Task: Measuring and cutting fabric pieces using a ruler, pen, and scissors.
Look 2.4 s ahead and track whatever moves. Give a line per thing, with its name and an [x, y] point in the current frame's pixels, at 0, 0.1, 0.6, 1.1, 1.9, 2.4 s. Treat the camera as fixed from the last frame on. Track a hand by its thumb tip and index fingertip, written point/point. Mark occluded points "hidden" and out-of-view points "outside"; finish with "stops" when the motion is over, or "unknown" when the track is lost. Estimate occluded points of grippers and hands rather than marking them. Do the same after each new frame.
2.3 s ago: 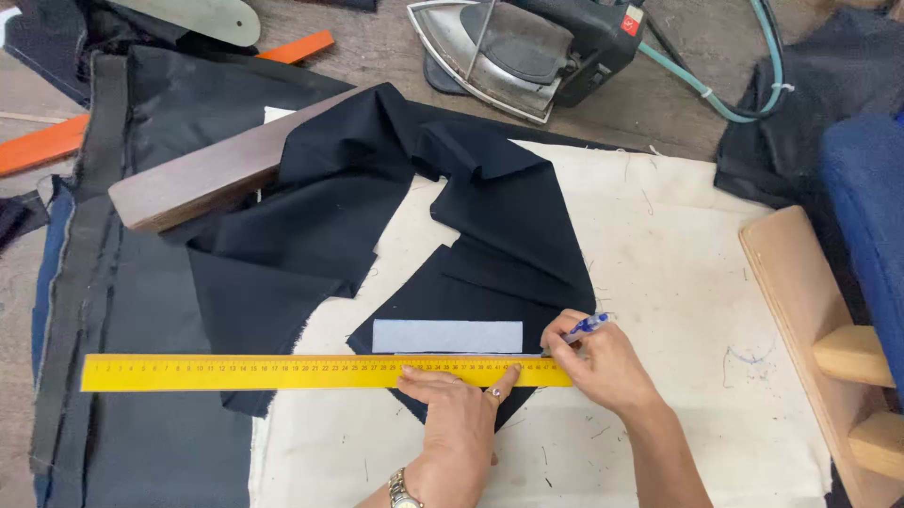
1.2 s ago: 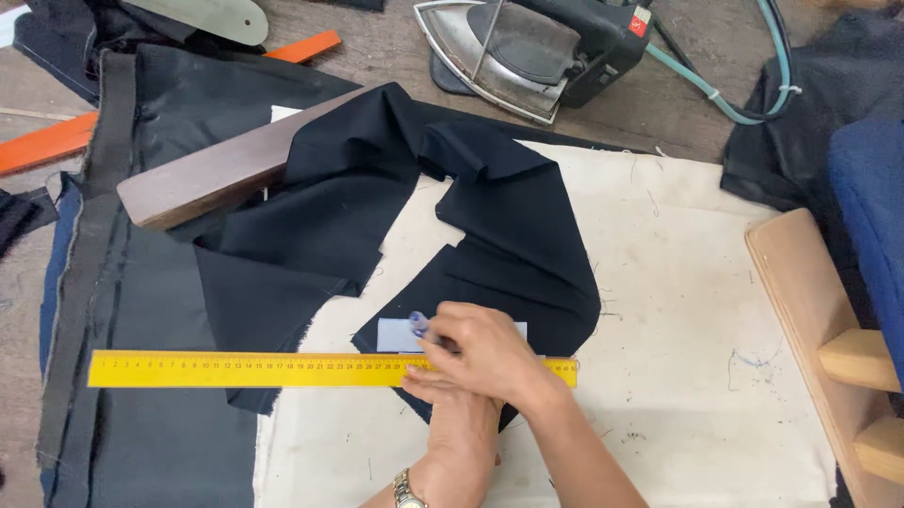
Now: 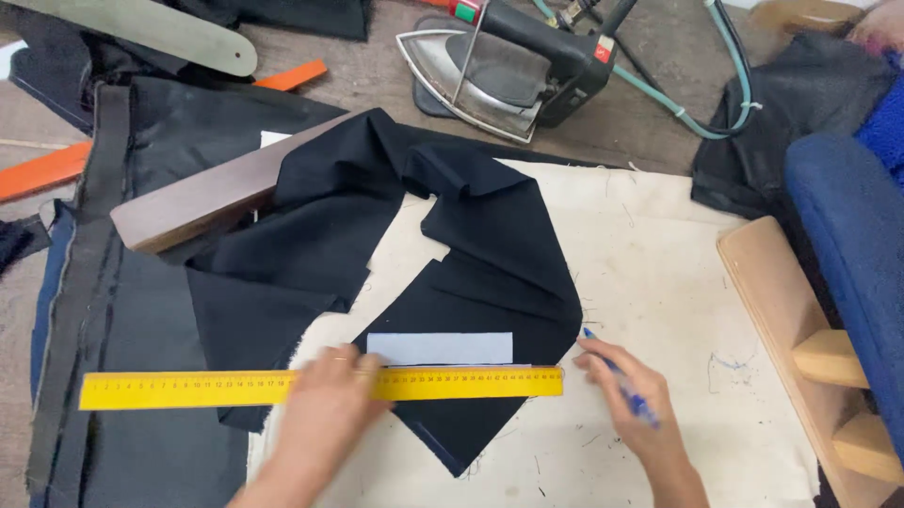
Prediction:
yellow ruler: [322, 387] [321, 390] [306, 447] [118, 317] hidden hidden
blue ballpoint pen: [620, 378] [609, 384] [594, 382] [300, 344] [264, 314] [456, 381]
left hand: [382, 413]/[378, 366] [346, 409]/[354, 369] [335, 447]/[319, 447] [59, 405]/[55, 403] unknown
right hand: [589, 364]/[578, 344] [581, 368]/[567, 348] [569, 362]/[558, 343] [321, 342]/[301, 320] [247, 323]/[239, 322] [564, 399]/[555, 377]

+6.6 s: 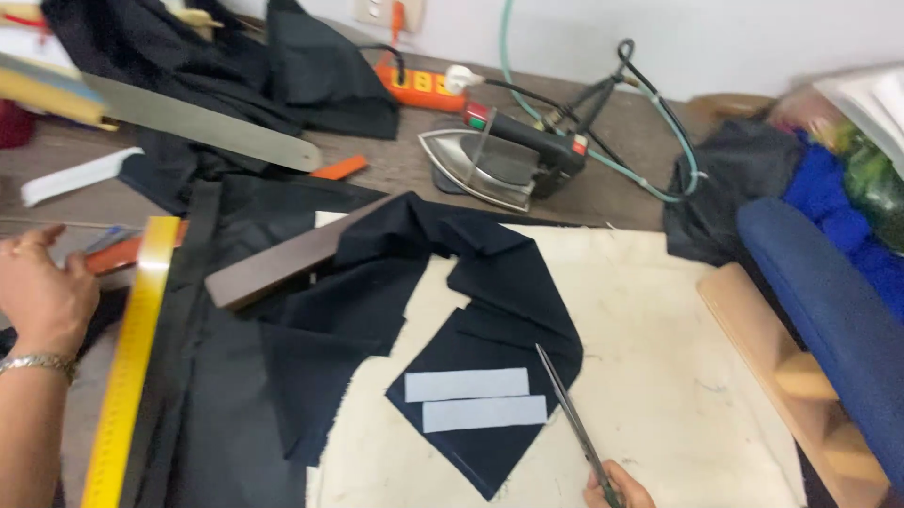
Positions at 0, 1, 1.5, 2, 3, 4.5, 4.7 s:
green-handled tailor scissors: [582, 435] outside outside outside outside [655, 435] [638, 427]
left hand: [72, 253]/[62, 230] [504, 485]/[498, 454] [496, 475]/[489, 461] [497, 472]/[492, 460] [498, 467]/[492, 456] [502, 486]/[506, 472] [503, 488]/[506, 476]
right hand: [584, 494]/[593, 487] outside outside outside/[561, 504] outside [750, 478]/[664, 442] [648, 444]/[659, 447]

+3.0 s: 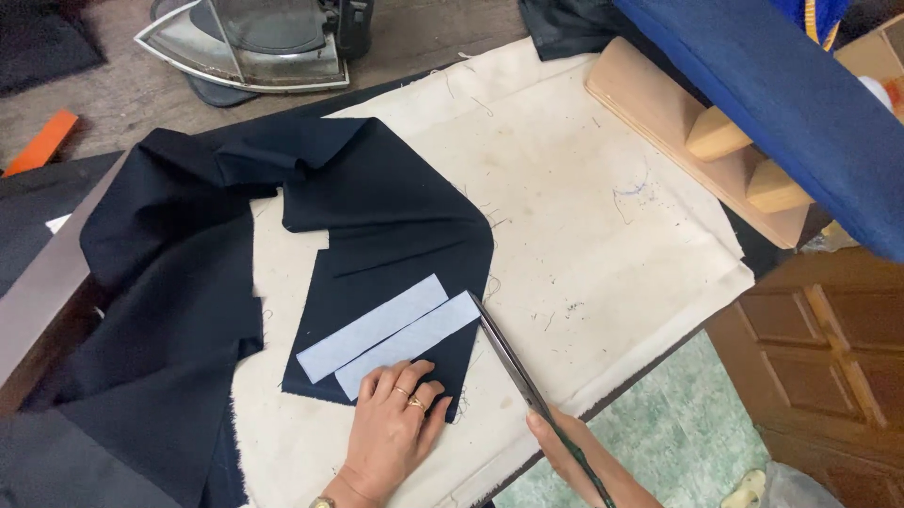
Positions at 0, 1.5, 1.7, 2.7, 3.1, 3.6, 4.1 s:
green-handled tailor scissors: [538, 404] [585, 292] [572, 280] [565, 284] [535, 299] [525, 310] [511, 317]
left hand: [448, 397]/[438, 389] [462, 407]/[459, 395] [464, 409]/[461, 398] [460, 405]/[454, 403] stops
right hand: [525, 502]/[521, 416] [693, 293]/[597, 292] [586, 293]/[599, 287] [572, 300]/[587, 294] [540, 315]/[567, 292] [524, 332]/[552, 311] [506, 339]/[533, 316]

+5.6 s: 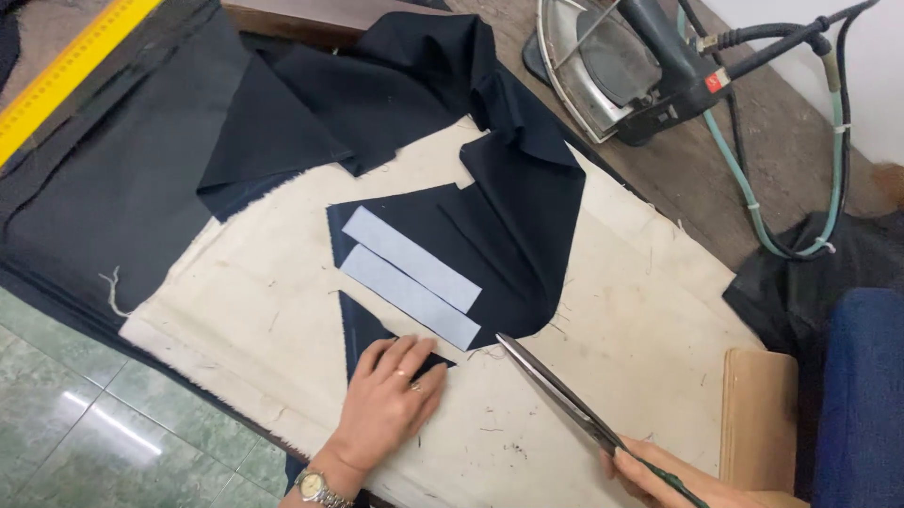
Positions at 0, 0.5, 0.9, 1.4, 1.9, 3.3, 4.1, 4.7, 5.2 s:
green-handled tailor scissors: [596, 426] [590, 414] [585, 399] [581, 400] [578, 401] [582, 401] [566, 394] [557, 384] [555, 384]
left hand: [442, 377]/[439, 369] [452, 364]/[458, 340] [448, 331]/[420, 311] stops
right hand: outside/[620, 460] [624, 447]/[586, 433] [620, 441]/[582, 401] [577, 419]/[593, 434] [574, 417]/[594, 435] [580, 420]/[602, 436] [556, 407]/[586, 424] [548, 398]/[580, 414] [546, 396]/[583, 410]

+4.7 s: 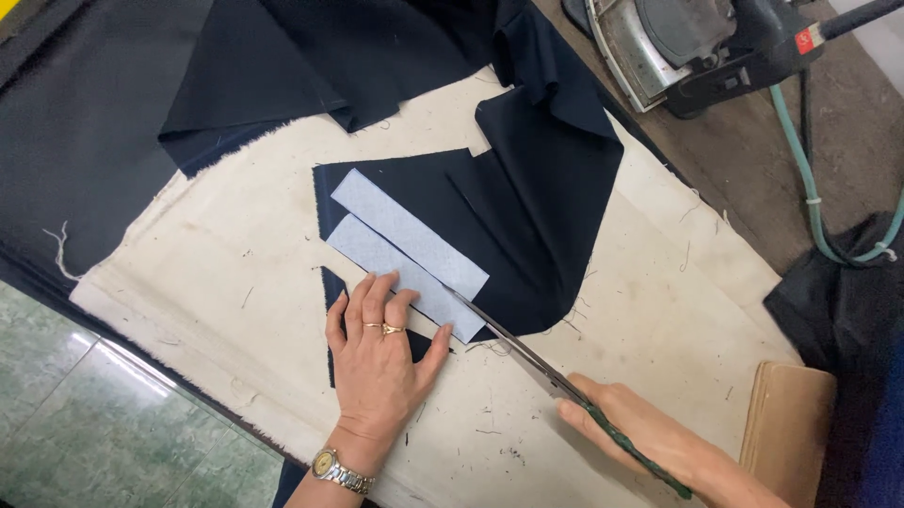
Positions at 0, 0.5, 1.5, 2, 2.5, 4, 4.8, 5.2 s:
green-handled tailor scissors: [566, 388] [564, 387] [548, 373] [548, 373] [524, 357] [507, 342] [494, 330] [481, 321]
left hand: [447, 321]/[412, 298] [446, 322]/[411, 297] [446, 321]/[411, 296] [385, 276]/[369, 251] [382, 274]/[364, 248] [377, 272]/[358, 251] stops
right hand: [556, 403]/[590, 424] [553, 400]/[593, 419] [535, 387]/[570, 408] [536, 387]/[570, 408] [512, 372]/[547, 398] [496, 356]/[536, 378] [482, 349]/[527, 370] [471, 337]/[512, 364]

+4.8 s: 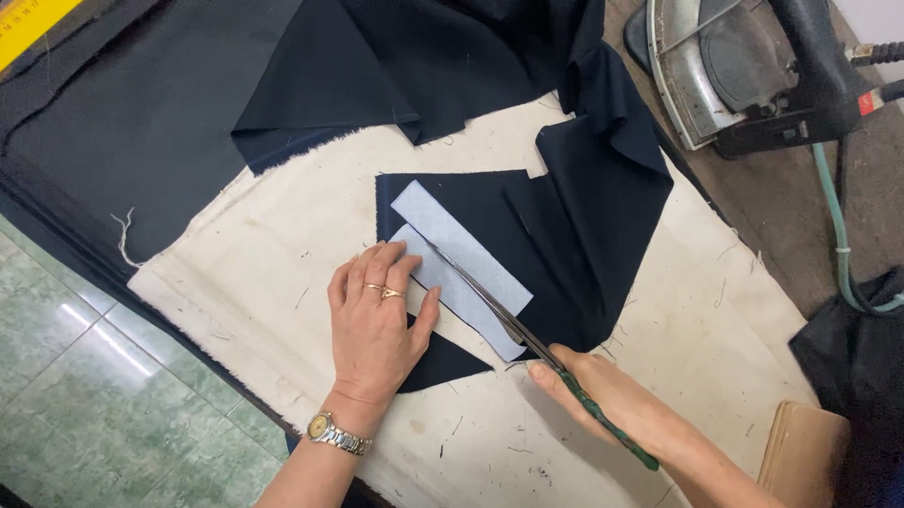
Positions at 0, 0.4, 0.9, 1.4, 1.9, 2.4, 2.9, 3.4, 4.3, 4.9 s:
green-handled tailor scissors: [538, 350] [526, 340] [526, 337] [518, 333] [504, 315] [510, 316] [614, 418] [568, 419] [303, 368] [292, 320]
pale blue fabric strip: [456, 294] [456, 294] [456, 294] [456, 294] [456, 294] [456, 294] [456, 290] [437, 298] [453, 273] [453, 273]
left hand: [433, 284]/[416, 263] [434, 284]/[414, 261] [434, 283]/[414, 260] [435, 283]/[415, 260] [434, 284]/[414, 259] [434, 281]/[412, 259] [464, 311]/[461, 294] [444, 327]/[462, 325] [368, 205]/[389, 190] [368, 204]/[380, 201]
right hand: [528, 368]/[568, 392] [517, 355]/[553, 385] [517, 351]/[552, 380] [506, 345]/[545, 375] [492, 329]/[521, 356] [496, 328]/[542, 354] outside/[606, 432] [574, 459]/[562, 423] [289, 386]/[233, 414] [277, 323]/[225, 344]

